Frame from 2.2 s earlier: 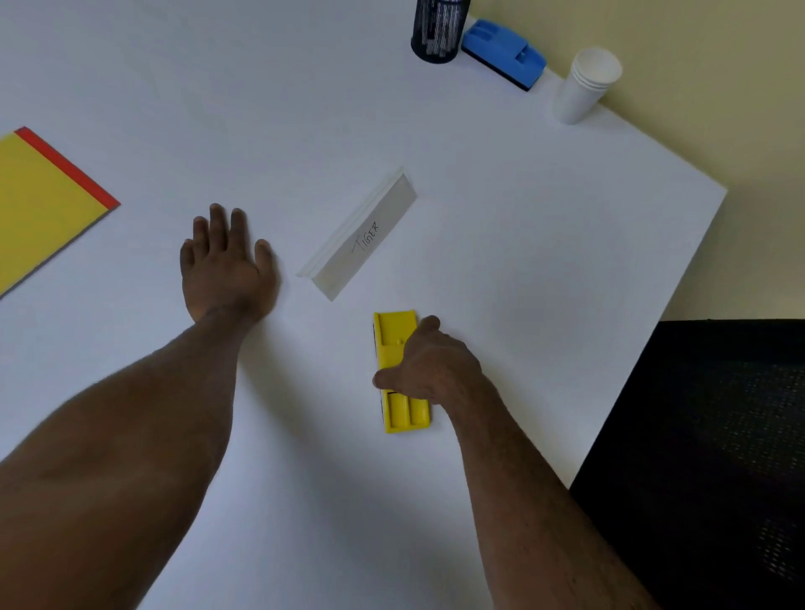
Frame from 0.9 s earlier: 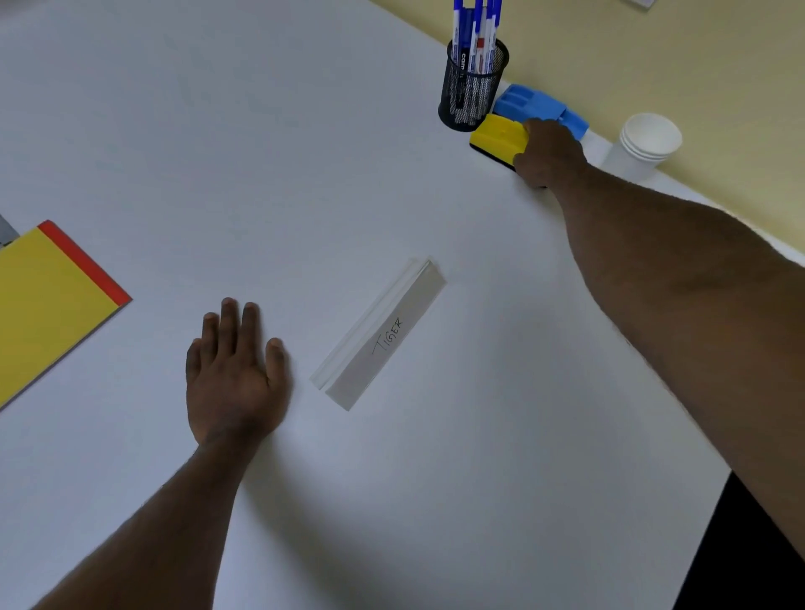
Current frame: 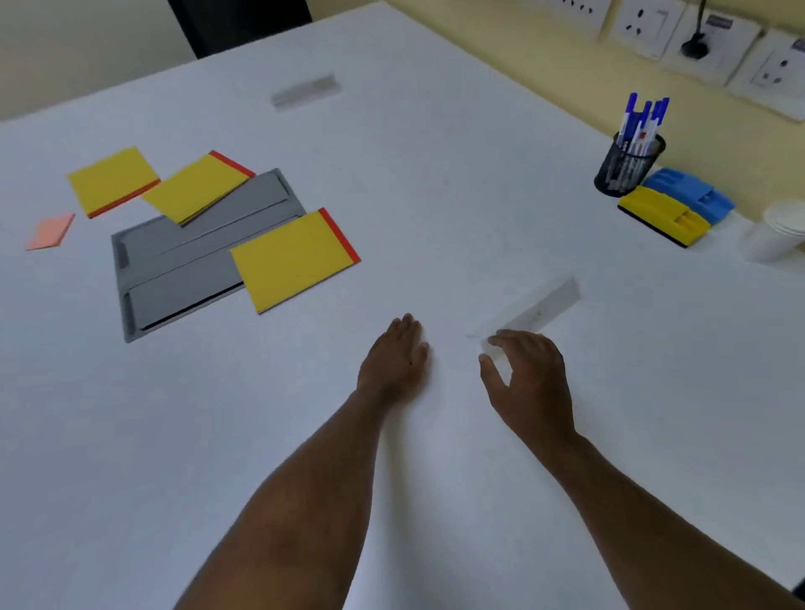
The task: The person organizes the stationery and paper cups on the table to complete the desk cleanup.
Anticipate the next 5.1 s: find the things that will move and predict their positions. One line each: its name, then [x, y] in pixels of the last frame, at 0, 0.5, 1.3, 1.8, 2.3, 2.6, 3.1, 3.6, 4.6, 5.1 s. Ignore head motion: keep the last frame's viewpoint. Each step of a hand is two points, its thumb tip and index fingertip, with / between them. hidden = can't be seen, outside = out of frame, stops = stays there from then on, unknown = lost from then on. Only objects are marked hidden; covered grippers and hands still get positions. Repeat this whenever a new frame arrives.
left hand: [415, 350]/[406, 328] outside/[207, 593] outside unknown
right hand: [481, 367]/[488, 353] [324, 603]/[330, 557] outside unknown

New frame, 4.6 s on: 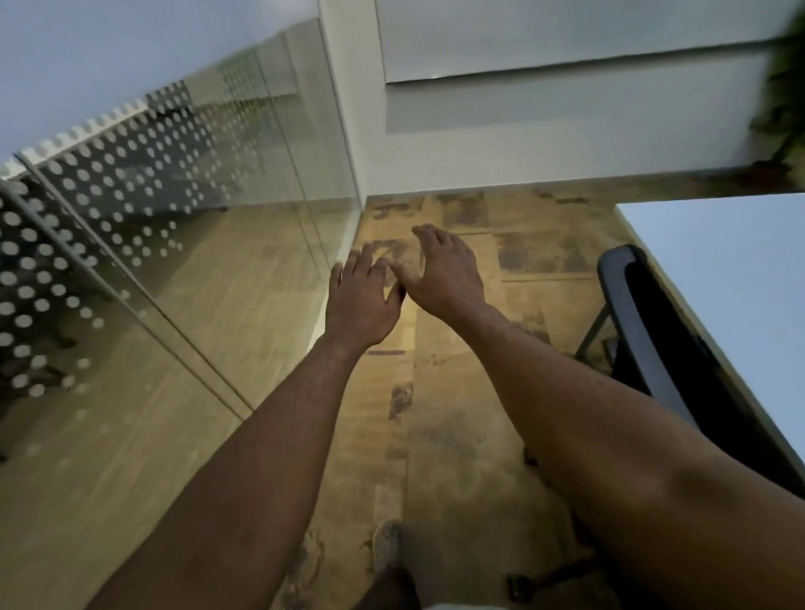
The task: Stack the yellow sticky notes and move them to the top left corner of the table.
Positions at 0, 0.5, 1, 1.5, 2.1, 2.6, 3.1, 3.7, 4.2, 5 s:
left hand: [398, 276]/[387, 252] [463, 181]/[459, 166] [553, 131]/[551, 120] [605, 103]/[605, 95] [704, 88]/[714, 84] outside outside outside outside outside
right hand: [397, 254]/[419, 224] [479, 173]/[505, 164] [569, 129]/[592, 125] [619, 109]/[643, 106] [713, 100]/[741, 103] outside outside outside outside outside

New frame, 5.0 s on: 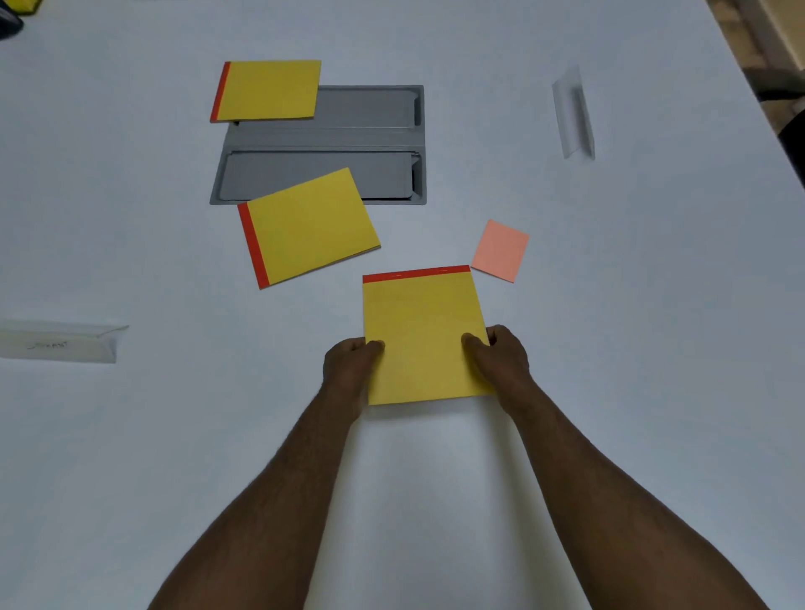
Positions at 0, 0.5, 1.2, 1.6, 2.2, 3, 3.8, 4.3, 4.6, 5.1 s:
yellow notepad with red binding: [424, 335] [372, 363] [79, 386] outside outside outside outside stops
yellow notepad with red binding: [308, 226] [308, 226] [308, 226] [308, 226] [308, 226] [308, 226] [308, 226] [308, 226] [310, 228] [310, 254]
left hand: [379, 347]/[381, 348] [267, 386]/[272, 396] outside outside outside outside [80, 502]/[67, 473] [257, 338]/[238, 317] [275, 286]/[255, 272] [262, 267]/[251, 261]
right hand: [469, 336]/[477, 339] [425, 368]/[425, 346] [36, 412]/[55, 366] outside outside outside [191, 452]/[206, 424] [327, 318]/[342, 296] [346, 253]/[370, 242] [353, 261]/[370, 272]

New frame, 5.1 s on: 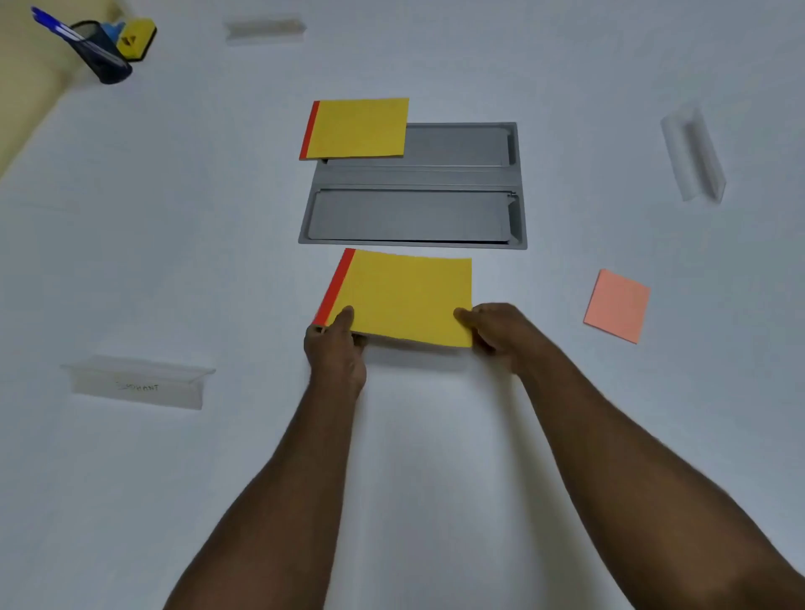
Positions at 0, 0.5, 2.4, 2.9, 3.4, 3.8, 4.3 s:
yellow notepad with red binding: [400, 298] [346, 296] [353, 265] [347, 263] [350, 311] [396, 440] [442, 521]
yellow notepad with red binding: [356, 128] [356, 128] [402, 149] [427, 174] [495, 279] [502, 416] [439, 521]
left hand: [357, 315]/[344, 307] [299, 292]/[273, 273] [298, 255]/[298, 232] [298, 255]/[300, 237] [309, 319]/[307, 295] [362, 474]/[363, 432] [393, 583]/[338, 524]
right hand: [455, 313]/[477, 327] [426, 261]/[433, 279] [433, 155]/[429, 159] [457, 203]/[462, 194] [521, 322]/[537, 311] [514, 537]/[551, 537] outside

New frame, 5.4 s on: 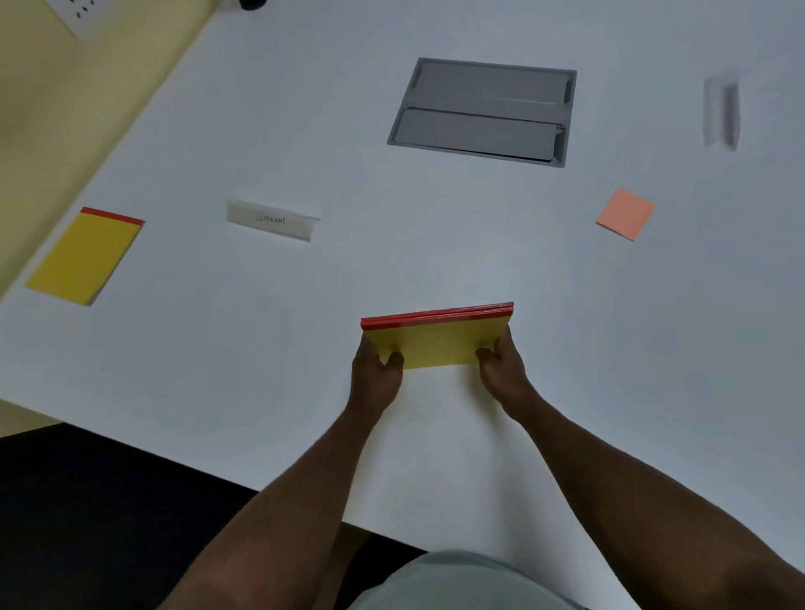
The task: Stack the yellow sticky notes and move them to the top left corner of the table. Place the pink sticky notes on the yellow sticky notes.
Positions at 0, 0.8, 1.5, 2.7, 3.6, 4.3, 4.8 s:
yellow notepad with red binding: [438, 336] [254, 301] [119, 252] [74, 252] hidden hidden hidden
yellow notepad with red binding: [438, 341] [277, 300] [149, 248] [99, 250] stops
left hand: [396, 359]/[389, 329] [171, 328]/[161, 337] [147, 350]/[114, 349] [144, 353]/[111, 349] [144, 355]/[114, 352] [241, 332]/[222, 315] [406, 311]/[390, 282]
right hand: [488, 358]/[480, 327] [299, 304]/[295, 255] [146, 267]/[143, 241] [100, 270]/[115, 234] [125, 293]/[137, 271] [306, 305]/[319, 283] [451, 301]/[464, 283]

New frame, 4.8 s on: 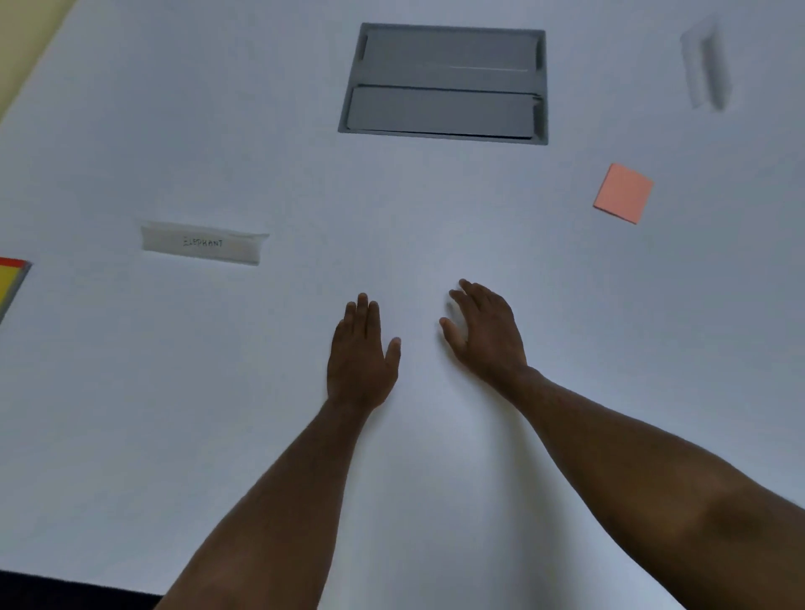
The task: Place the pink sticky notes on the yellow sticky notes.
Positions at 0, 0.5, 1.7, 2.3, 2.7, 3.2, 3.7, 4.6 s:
yellow notepad with red binding: [10, 283] [10, 283] [10, 283] [10, 283] [10, 283] [10, 283] [10, 283] outside
pink sticky note pad: [623, 192] [623, 192] [591, 227] [369, 272] [131, 313] outside outside outside
left hand: [394, 341]/[368, 306] [447, 312]/[416, 279] [446, 312]/[417, 279] [251, 357]/[218, 338] [100, 412]/[54, 417] [82, 400]/[35, 403] stops
right hand: [447, 321]/[457, 296] [582, 236]/[589, 217] [606, 232]/[625, 201] [377, 278]/[374, 269] [136, 327]/[131, 310] outside outside outside

